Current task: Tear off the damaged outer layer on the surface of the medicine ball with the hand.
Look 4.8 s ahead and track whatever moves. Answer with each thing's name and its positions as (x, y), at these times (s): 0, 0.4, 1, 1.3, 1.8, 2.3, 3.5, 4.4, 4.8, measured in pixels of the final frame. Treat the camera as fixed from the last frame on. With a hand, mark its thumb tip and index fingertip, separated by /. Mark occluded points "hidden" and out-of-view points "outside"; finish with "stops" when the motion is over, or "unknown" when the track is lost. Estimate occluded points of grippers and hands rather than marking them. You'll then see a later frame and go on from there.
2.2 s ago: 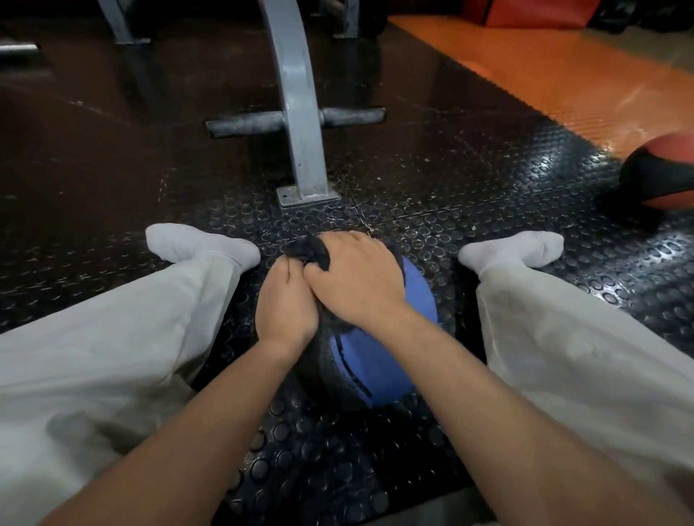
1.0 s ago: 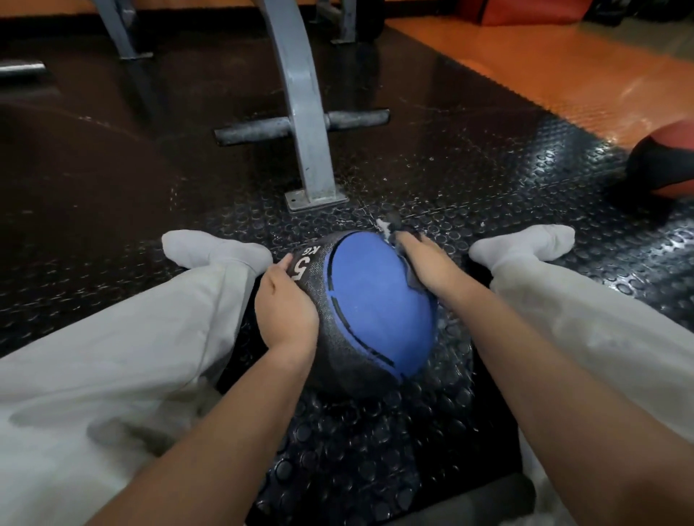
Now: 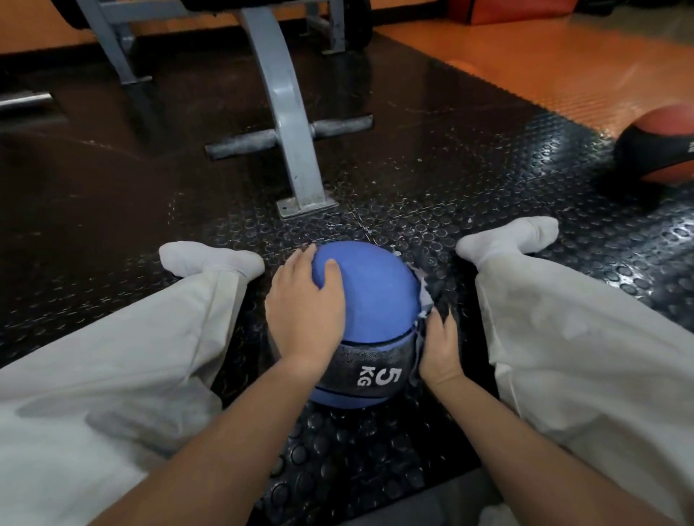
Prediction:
blue and black medicine ball: (349, 324) (334, 317) (319, 312) (338, 315) (363, 341) (318, 333) (351, 317) (375, 351) (356, 368)
dark gray cloth towel: (428, 309) (376, 287) (379, 270) (368, 247) (421, 279) (397, 306) (320, 309) (419, 278) (331, 315)
left hand: (326, 257)/(312, 239) (292, 252)/(294, 235) (305, 279)/(289, 260) (361, 304)/(346, 271) (341, 388)/(339, 353) (229, 318)/(274, 325) (307, 247)/(315, 247) (324, 304)/(322, 285) (271, 331)/(271, 302)
right hand: (419, 296)/(415, 281) (374, 286)/(385, 263) (370, 271)/(370, 256) (362, 251)/(358, 239) (402, 261)/(388, 277) (381, 266)/(382, 278) (279, 367)/(286, 326) (392, 254)/(387, 282) (287, 290)/(320, 269)

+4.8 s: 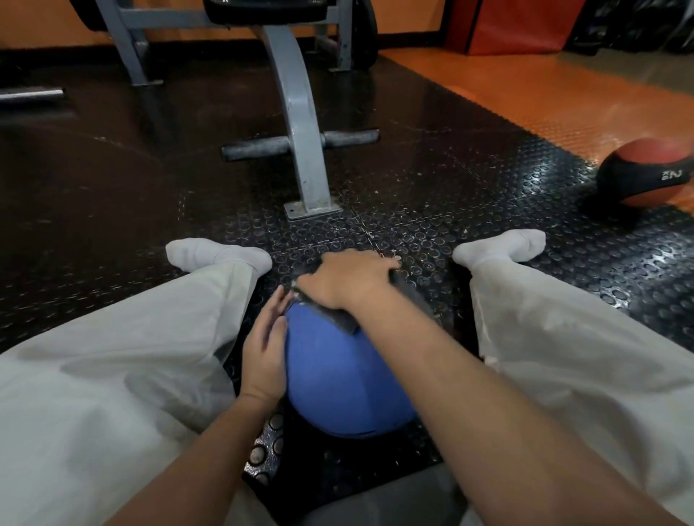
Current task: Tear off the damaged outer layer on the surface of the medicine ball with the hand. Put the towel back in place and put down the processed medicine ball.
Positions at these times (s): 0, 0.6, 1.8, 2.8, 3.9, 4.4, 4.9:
blue and black medicine ball: (363, 352) (387, 349) (319, 266) (316, 237) (275, 247) (243, 254) (247, 231)
dark gray cloth towel: (342, 304) (413, 286) (316, 206) (288, 184) (317, 223) (287, 232) (286, 183)
left hand: (289, 313)/(287, 289) (322, 292)/(335, 287) (292, 203)/(280, 207) (255, 208)/(262, 197) (215, 204)/(223, 207) (223, 203)/(214, 190) (257, 178)/(249, 169)
right hand: (304, 277)/(332, 262) (392, 262)/(390, 266) (307, 205)/(319, 196) (278, 181)/(296, 177) (320, 209)/(332, 219) (288, 212)/(314, 224) (291, 166)/(309, 173)

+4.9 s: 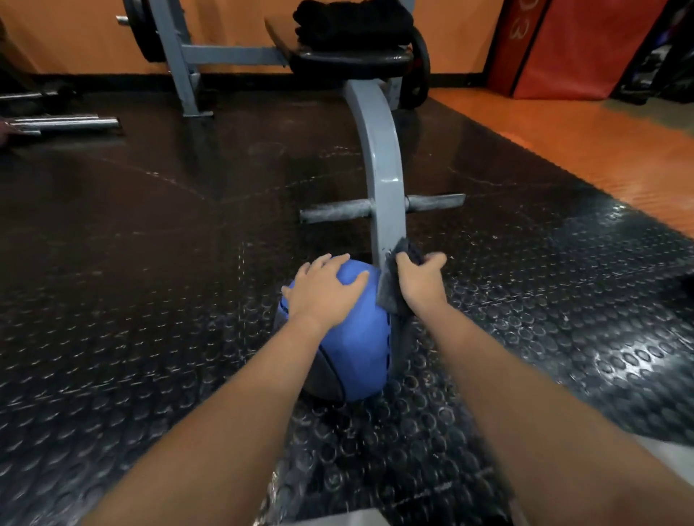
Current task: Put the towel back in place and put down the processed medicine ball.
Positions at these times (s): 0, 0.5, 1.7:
blue and black medicine ball: (345, 330) (334, 299) (353, 275)
dark gray cloth towel: (397, 278) (338, 186) (346, 186)
left hand: (365, 270)/(347, 252) (342, 229)/(342, 236) (342, 243)/(343, 253)
right hand: (399, 253)/(418, 262) (333, 190)/(345, 182) (352, 265)/(354, 240)

